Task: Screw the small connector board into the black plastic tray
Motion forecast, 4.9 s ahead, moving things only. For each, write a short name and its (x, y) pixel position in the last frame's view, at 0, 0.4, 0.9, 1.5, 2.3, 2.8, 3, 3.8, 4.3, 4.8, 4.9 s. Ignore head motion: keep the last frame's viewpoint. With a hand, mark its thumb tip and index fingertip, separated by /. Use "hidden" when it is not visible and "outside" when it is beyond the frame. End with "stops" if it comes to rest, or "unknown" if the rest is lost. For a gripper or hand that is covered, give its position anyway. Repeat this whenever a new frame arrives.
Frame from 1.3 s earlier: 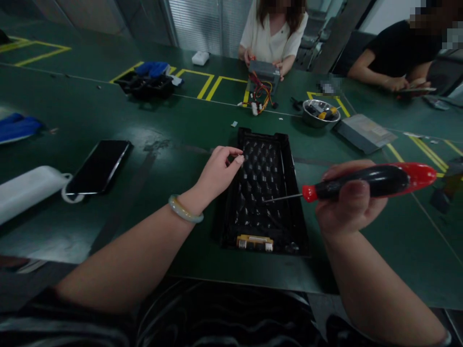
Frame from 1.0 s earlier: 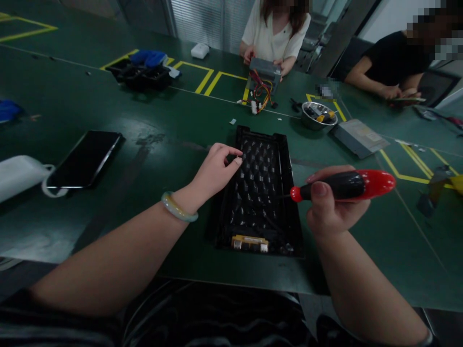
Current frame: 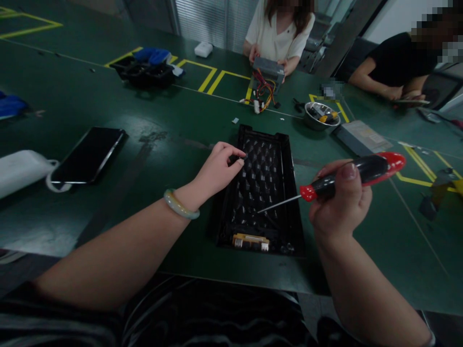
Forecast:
red and black screwdriver: (336, 182) (310, 184) (292, 184) (293, 185) (295, 189) (301, 195) (300, 197) (303, 207) (310, 212) stops
left hand: (242, 161)/(245, 156) (242, 161)/(245, 156) (241, 162)/(245, 157) (246, 165)/(248, 162) (246, 217)/(231, 231) (242, 216)/(229, 232) (242, 216)/(229, 232) (240, 223)/(230, 226) stops
right hand: (349, 164)/(323, 178) (314, 168)/(296, 182) (294, 166)/(282, 180) (294, 166)/(283, 181) (298, 173)/(285, 184) (302, 188)/(290, 191) (302, 196)/(290, 192) (302, 223)/(290, 199) (284, 218)/(292, 203) stops

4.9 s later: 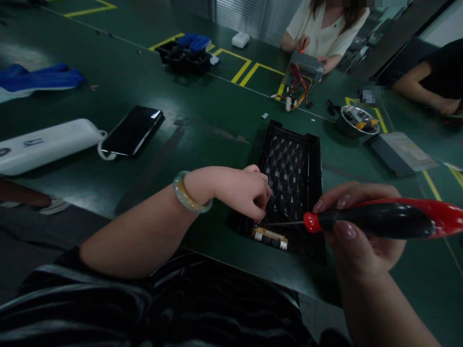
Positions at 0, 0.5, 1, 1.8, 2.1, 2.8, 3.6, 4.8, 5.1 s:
red and black screwdriver: (367, 219) (361, 216) (360, 214) (396, 199) (390, 186) (395, 181) (391, 182) (397, 189) (365, 184)
left hand: (264, 218)/(253, 220) (264, 218)/(252, 220) (266, 219)/(252, 218) (265, 220)/(254, 220) (278, 208)/(277, 206) (158, 126)/(128, 109) (263, 173)/(261, 170) (278, 204)/(275, 202) (275, 203)/(272, 204)
right hand: (332, 221)/(344, 205) (330, 231)/(341, 202) (320, 233)/(336, 184) (376, 205)/(367, 191) (379, 184)/(370, 178) (402, 167)/(383, 170) (385, 167)/(371, 174) (382, 175)/(374, 179) (350, 176)/(345, 178)

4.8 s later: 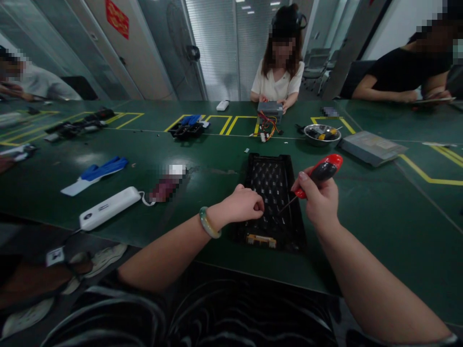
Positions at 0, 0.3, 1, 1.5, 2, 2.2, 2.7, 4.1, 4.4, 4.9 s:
red and black screwdriver: (311, 180) (298, 182) (299, 180) (306, 182) (301, 182) (302, 181) (306, 184) (288, 191) (291, 190) (304, 185)
left hand: (262, 213)/(261, 212) (259, 213)/(258, 214) (270, 230)/(269, 232) (276, 232)/(273, 233) (276, 232)/(273, 235) (276, 232)/(272, 235) (274, 236)/(267, 235) (273, 235)/(269, 234) (274, 235)/(271, 235) (269, 202)/(269, 201)
right hand: (298, 175)/(300, 178) (285, 180)/(288, 182) (285, 180)/(289, 183) (292, 176)/(293, 182) (288, 178)/(290, 183) (288, 178)/(291, 183) (290, 182)/(292, 187) (277, 209)/(285, 197) (276, 209)/(287, 193) (285, 202)/(296, 186)

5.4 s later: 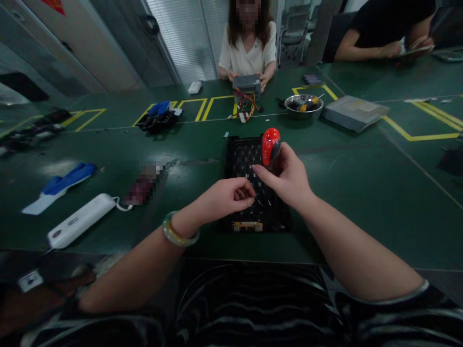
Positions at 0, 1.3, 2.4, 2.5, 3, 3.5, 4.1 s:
red and black screwdriver: (270, 154) (269, 154) (304, 147) (302, 153) (276, 173) (281, 172) (273, 181)
left hand: (253, 201)/(253, 199) (262, 216)/(268, 216) (266, 217)/(262, 219) (265, 213)/(262, 217) (266, 227)/(263, 217) (269, 225)/(263, 220) (265, 228)/(262, 216)
right hand: (254, 167)/(267, 160) (253, 170)/(268, 162) (285, 154)/(292, 152) (282, 165)/(289, 159) (254, 195)/(265, 182) (260, 190)/(268, 183) (253, 197)/(257, 182)

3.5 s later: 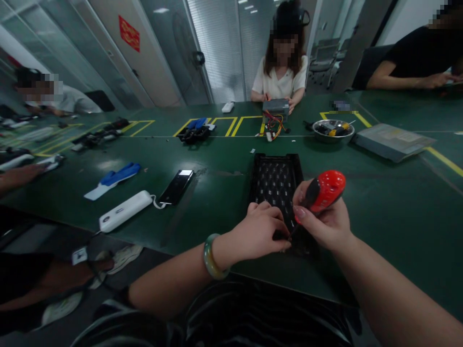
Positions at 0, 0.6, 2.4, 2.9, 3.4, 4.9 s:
red and black screwdriver: (317, 197) (309, 204) (300, 197) (338, 164) (286, 197) (281, 200)
right hand: (293, 210)/(302, 205) (285, 216)/(292, 203) (297, 212)/(283, 207) (322, 168)/(322, 160) (287, 199)/(274, 190) (293, 198)/(271, 188)

